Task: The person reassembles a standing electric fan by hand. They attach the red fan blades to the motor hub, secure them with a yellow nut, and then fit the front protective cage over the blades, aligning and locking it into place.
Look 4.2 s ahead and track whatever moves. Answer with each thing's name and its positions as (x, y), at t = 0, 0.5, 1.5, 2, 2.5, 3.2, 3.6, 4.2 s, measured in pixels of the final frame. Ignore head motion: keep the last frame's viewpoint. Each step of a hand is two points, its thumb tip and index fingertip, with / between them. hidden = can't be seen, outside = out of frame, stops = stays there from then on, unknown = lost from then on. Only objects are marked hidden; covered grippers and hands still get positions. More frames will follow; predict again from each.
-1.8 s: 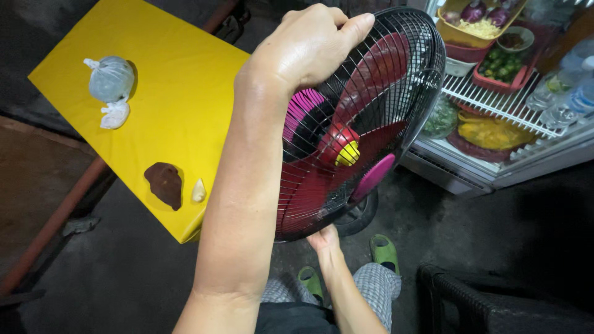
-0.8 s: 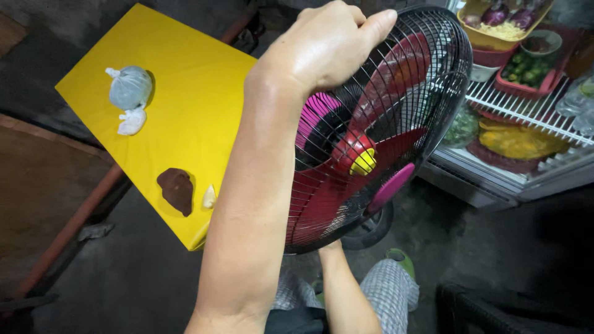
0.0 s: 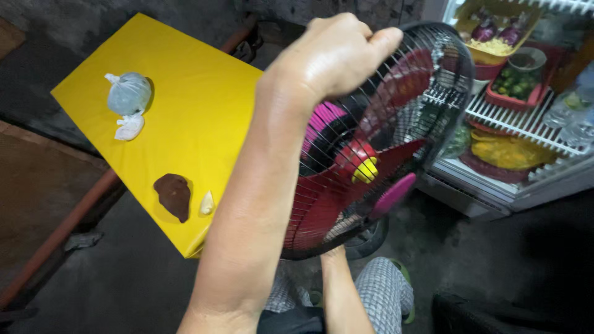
black wire front fan cage with pink center cap: (385, 156) (383, 156) (387, 154) (381, 150) (384, 153) (379, 154) (409, 157) (389, 160)
standing fan with pink motor and red blades: (355, 161) (352, 161) (357, 161) (351, 158) (352, 159) (346, 161) (337, 148) (351, 165)
left hand: (393, 30)/(369, 48) (399, 30)/(371, 50) (408, 37)/(381, 36) (391, 35)/(372, 49) (390, 47)/(367, 59) (381, 63)/(376, 36) (452, 63)/(403, 28) (408, 46)/(397, 57)

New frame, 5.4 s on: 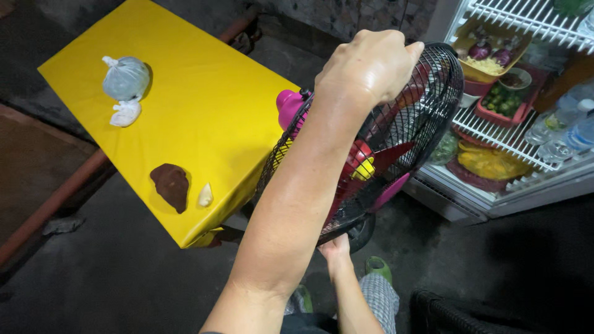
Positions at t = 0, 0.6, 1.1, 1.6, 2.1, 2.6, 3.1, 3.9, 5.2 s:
black wire front fan cage with pink center cap: (390, 153) (387, 155) (387, 152) (387, 147) (384, 152) (385, 152) (381, 153) (385, 173) (381, 167)
standing fan with pink motor and red blades: (355, 160) (355, 160) (358, 158) (357, 156) (357, 161) (355, 162) (344, 165) (336, 161) (357, 154)
left hand: (415, 41)/(399, 49) (424, 45)/(404, 52) (430, 36)/(407, 49) (424, 22)/(401, 39) (424, 28)/(400, 44) (429, 36)/(406, 45) (398, 27)/(380, 13) (281, 168)/(273, 140) (304, 160)/(292, 137)
right hand: (333, 218)/(322, 210) (340, 207)/(328, 202) (344, 204)/(341, 191) (351, 193)/(340, 184) (351, 187)/(342, 183) (346, 189)/(339, 190) (462, 136)/(459, 141) (333, 111)/(336, 93) (316, 90)/(322, 75)

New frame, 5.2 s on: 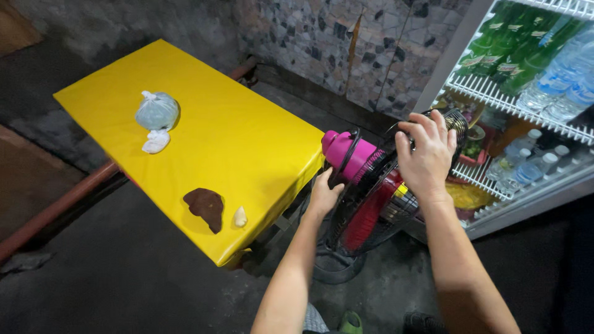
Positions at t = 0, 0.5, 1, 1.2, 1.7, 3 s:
black wire front fan cage with pink center cap: (407, 190) (424, 184) (409, 207) stops
standing fan with pink motor and red blades: (385, 181) (376, 184) (352, 205) stops
left hand: (342, 186)/(330, 168) (317, 202)/(311, 182) (274, 293)/(281, 252) outside/(245, 311) outside outside
right hand: (399, 135)/(402, 126) (380, 191)/(388, 179) (297, 318)/(307, 310) outside outside outside

